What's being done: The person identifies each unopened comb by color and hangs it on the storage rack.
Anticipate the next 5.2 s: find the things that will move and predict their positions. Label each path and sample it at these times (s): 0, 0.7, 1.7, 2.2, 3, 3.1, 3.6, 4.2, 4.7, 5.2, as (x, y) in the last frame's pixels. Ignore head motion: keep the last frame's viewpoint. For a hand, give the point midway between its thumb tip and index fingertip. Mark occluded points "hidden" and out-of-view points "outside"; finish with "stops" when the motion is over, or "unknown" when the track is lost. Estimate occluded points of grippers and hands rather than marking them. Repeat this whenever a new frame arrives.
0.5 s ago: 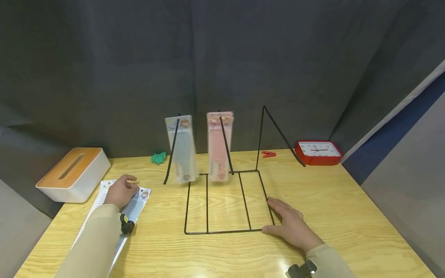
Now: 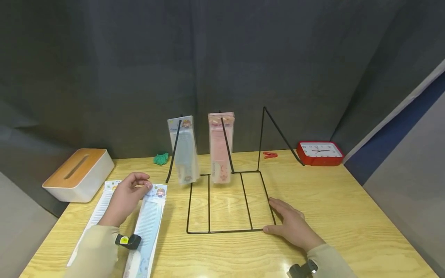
packaged light blue comb: (147, 230) (161, 232) (187, 202) (185, 177) (188, 152) stops
packaged pale blue wide-tooth comb with orange cartoon label: (96, 218) (96, 218) (96, 218) (96, 218) (96, 218) (96, 218) (116, 199) (121, 208) (127, 226) (135, 231)
left hand: (159, 180) (164, 188) (176, 168) (181, 144) (166, 145) (160, 151) (125, 177) (133, 187) (140, 187) (147, 187)

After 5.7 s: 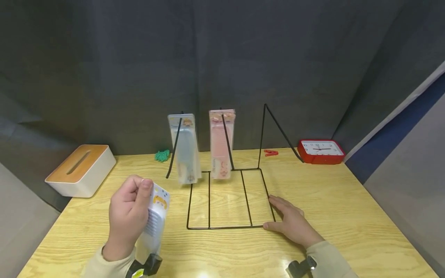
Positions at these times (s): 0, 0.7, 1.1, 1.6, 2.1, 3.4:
packaged pale blue wide-tooth comb with orange cartoon label: (153, 224) (170, 211) (171, 208) (178, 190) (186, 171) (199, 149)
left hand: (159, 186) (168, 175) (172, 173) (176, 153) (179, 133) (185, 123)

